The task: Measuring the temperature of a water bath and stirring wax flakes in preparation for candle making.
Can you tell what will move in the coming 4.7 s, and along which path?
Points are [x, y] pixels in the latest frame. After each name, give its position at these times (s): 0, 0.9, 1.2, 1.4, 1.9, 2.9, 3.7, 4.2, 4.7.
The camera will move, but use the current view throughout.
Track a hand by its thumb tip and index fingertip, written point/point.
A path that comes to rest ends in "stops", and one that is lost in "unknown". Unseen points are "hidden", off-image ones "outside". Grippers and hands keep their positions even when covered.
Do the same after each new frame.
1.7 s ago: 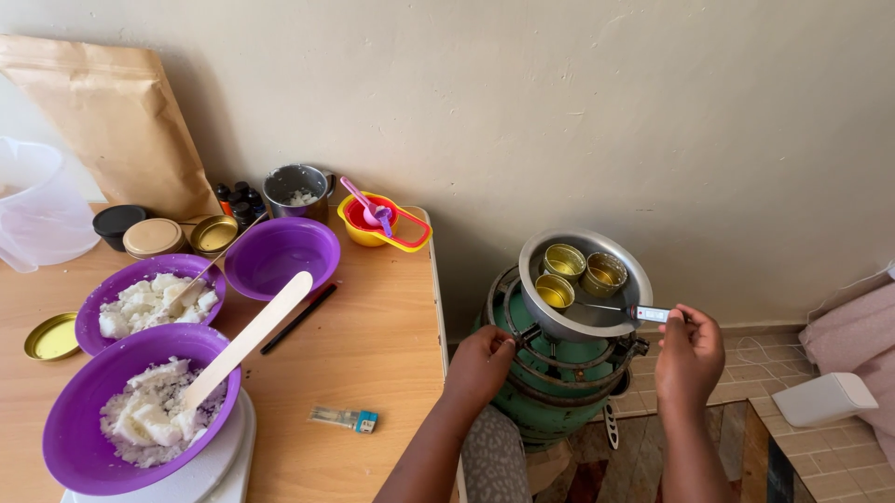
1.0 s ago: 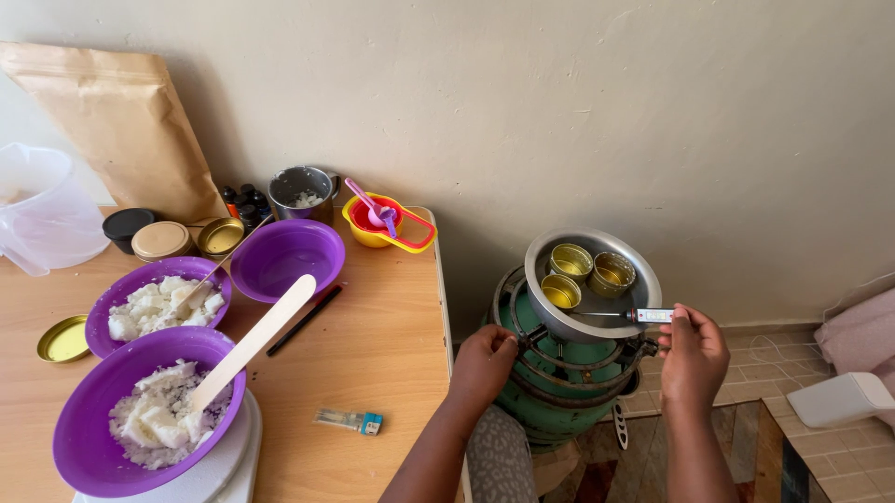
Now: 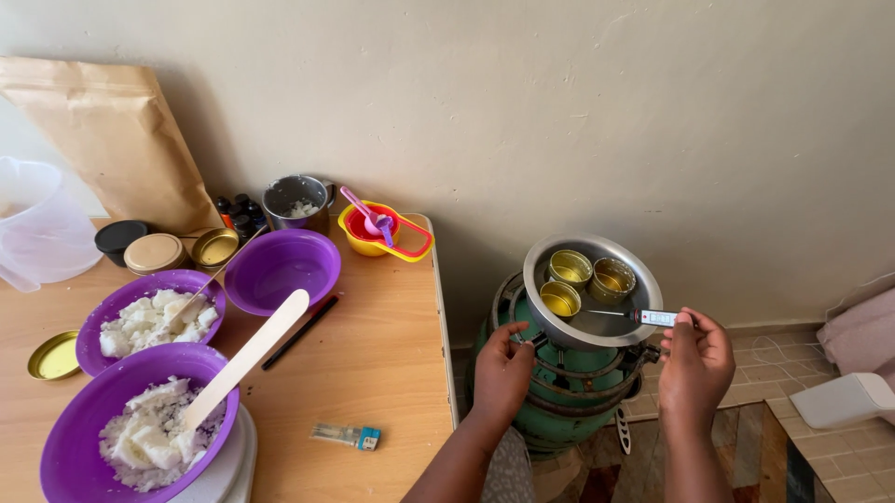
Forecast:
left hand: [528, 341]/[529, 326] [548, 381]/[552, 319] [538, 358]/[508, 301] [524, 354]/[504, 332] [527, 358]/[531, 361] stops
right hand: [684, 319]/[683, 312] [688, 328]/[688, 320] [688, 326]/[686, 320] [685, 323]/[684, 316] [677, 321]/[675, 315] [679, 326]/[676, 314] [695, 329]/[695, 317] stops

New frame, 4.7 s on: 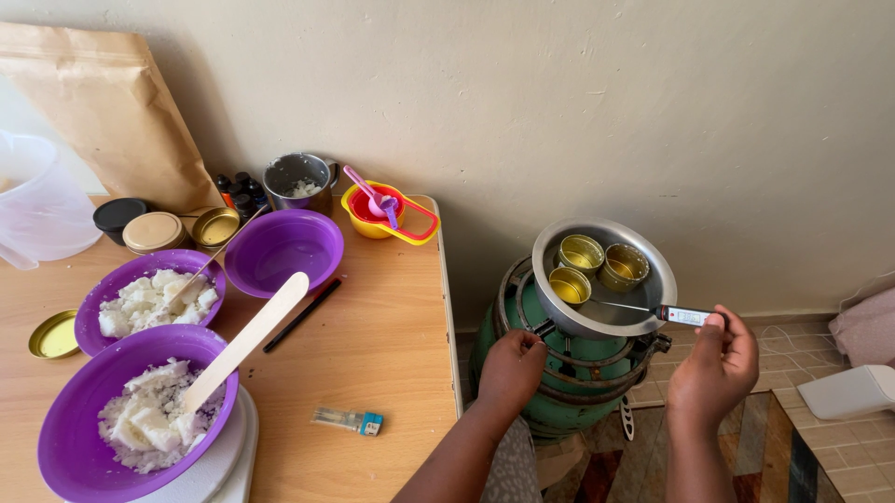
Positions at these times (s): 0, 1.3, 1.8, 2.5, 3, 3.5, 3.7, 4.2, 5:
digital probe thermometer: [674, 314] [673, 332] [667, 332] [671, 325] [670, 331] [678, 331] stops
left hand: [537, 345]/[542, 353] [540, 349]/[543, 356] [541, 350]/[545, 358] [542, 350]/[546, 358] [529, 333]/[538, 328] [532, 342]/[542, 345] [535, 345]/[544, 351] stops
right hand: [718, 320]/[720, 310] [713, 341]/[718, 337] [709, 338]/[709, 333] [715, 337]/[715, 328] [714, 344]/[713, 334] [723, 345]/[723, 337] stops

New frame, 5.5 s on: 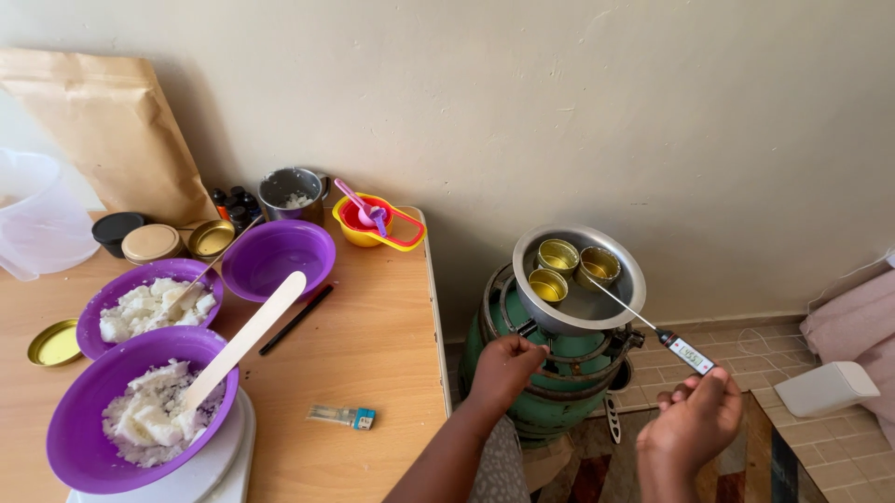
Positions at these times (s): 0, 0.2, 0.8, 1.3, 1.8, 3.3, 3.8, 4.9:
digital probe thermometer: [678, 347] [621, 368] [479, 354] [465, 349] [498, 359] [509, 352] stops
left hand: [546, 347]/[538, 362] [588, 375]/[591, 372] [486, 370]/[493, 371] [471, 366]/[478, 362] [491, 374]/[499, 372] [501, 362]/[513, 369] stops
right hand: [714, 374]/[707, 371] [645, 400]/[640, 392] [523, 406]/[556, 392] [540, 370]/[555, 390] [546, 372]/[551, 391] [548, 369]/[544, 398] stops

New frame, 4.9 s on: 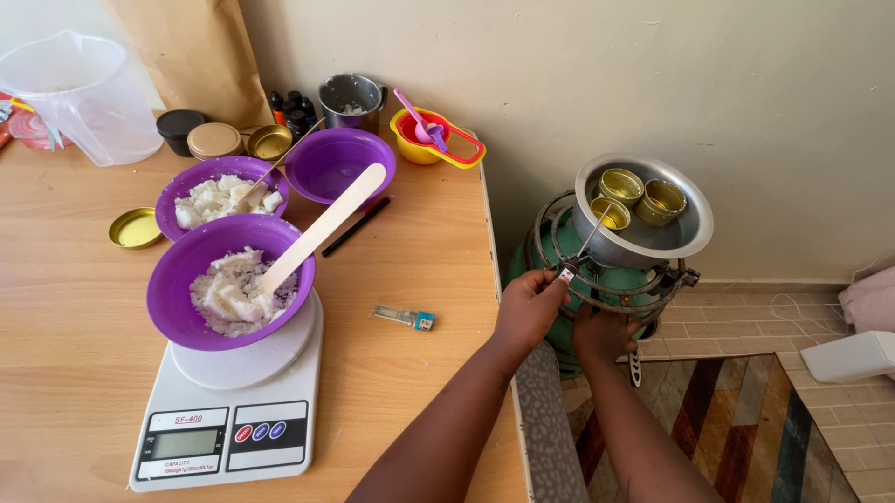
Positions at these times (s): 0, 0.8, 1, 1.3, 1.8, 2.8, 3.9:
digital probe thermometer: [568, 272] [567, 273] [567, 274] [567, 274] [566, 274] [564, 273] [581, 293]
left hand: [561, 282]/[570, 288] [560, 281]/[569, 286] [559, 282]/[569, 287] [560, 282]/[569, 288] [559, 281]/[568, 289] [563, 283]/[572, 288] [591, 296]/[577, 311]
right hand: [596, 299]/[589, 325] [597, 299]/[590, 326] [597, 299]/[589, 325] [597, 300]/[589, 325] [591, 299]/[588, 327] [589, 306]/[596, 322] [606, 332]/[598, 314]

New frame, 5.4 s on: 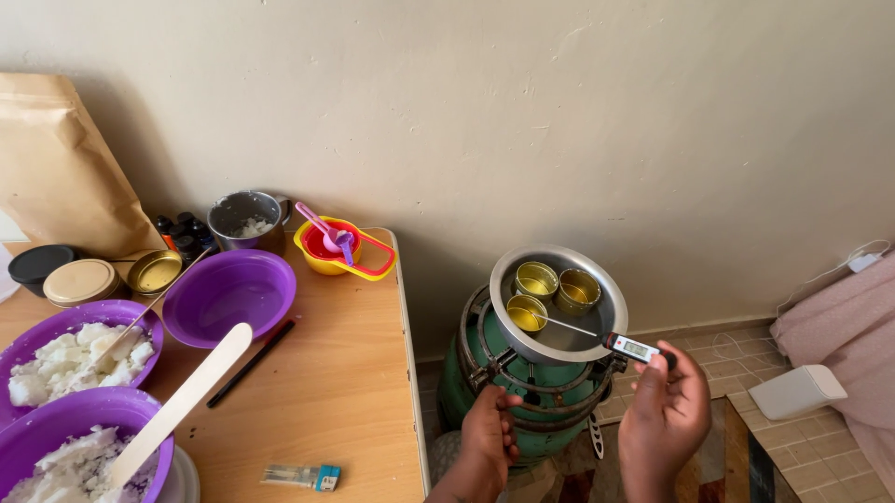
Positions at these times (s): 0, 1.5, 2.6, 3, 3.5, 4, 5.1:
digital probe thermometer: [625, 345] [591, 367] [448, 448] [501, 436] [515, 434] [492, 426] [496, 424]
black probe cover with red clip: [252, 363] [252, 363] [280, 372] [302, 416] [318, 437] stops
left hand: [497, 390]/[517, 401] [494, 378]/[516, 389] [256, 414]/[264, 387] [266, 449]/[291, 431] [282, 467]/[302, 447] [275, 464]/[296, 440] [274, 467]/[292, 439]
right hand: [654, 364]/[661, 349] [620, 392]/[620, 375] [497, 430]/[483, 418] [552, 428]/[536, 414] [564, 417]/[547, 404] [542, 410]/[528, 399] [545, 410]/[530, 398]

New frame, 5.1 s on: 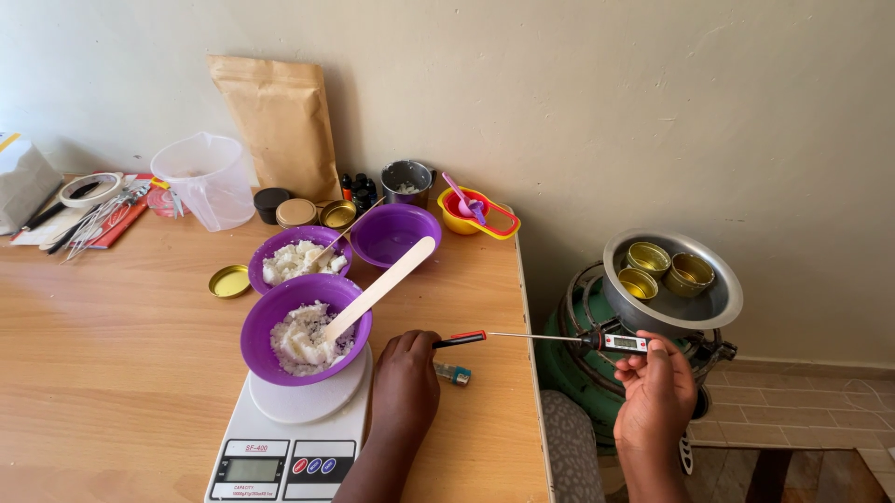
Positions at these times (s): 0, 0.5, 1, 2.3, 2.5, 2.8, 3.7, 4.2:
digital probe thermometer: [613, 342] [609, 345] [525, 345] [477, 353] [468, 355] stops
black probe cover with red clip: [450, 341] [457, 346] [463, 349] [389, 336] stops
wide wooden spatula: [379, 288] [379, 288] [379, 288] [376, 287] [374, 296] [392, 297] [368, 305] [368, 305]
left hand: [424, 355]/[438, 339] [427, 361]/[444, 345] [429, 370]/[449, 349] [241, 342]/[203, 318] [250, 356]/[219, 325] [264, 363]/[237, 323] [219, 348]/[205, 327] [127, 312]/[112, 293]
right hand: [655, 346]/[641, 336] [648, 346]/[635, 338] [558, 346]/[548, 334] [398, 270]/[408, 258] [399, 274]/[391, 267] [423, 284]/[409, 282] [469, 299]/[482, 277] [272, 264]/[275, 259]

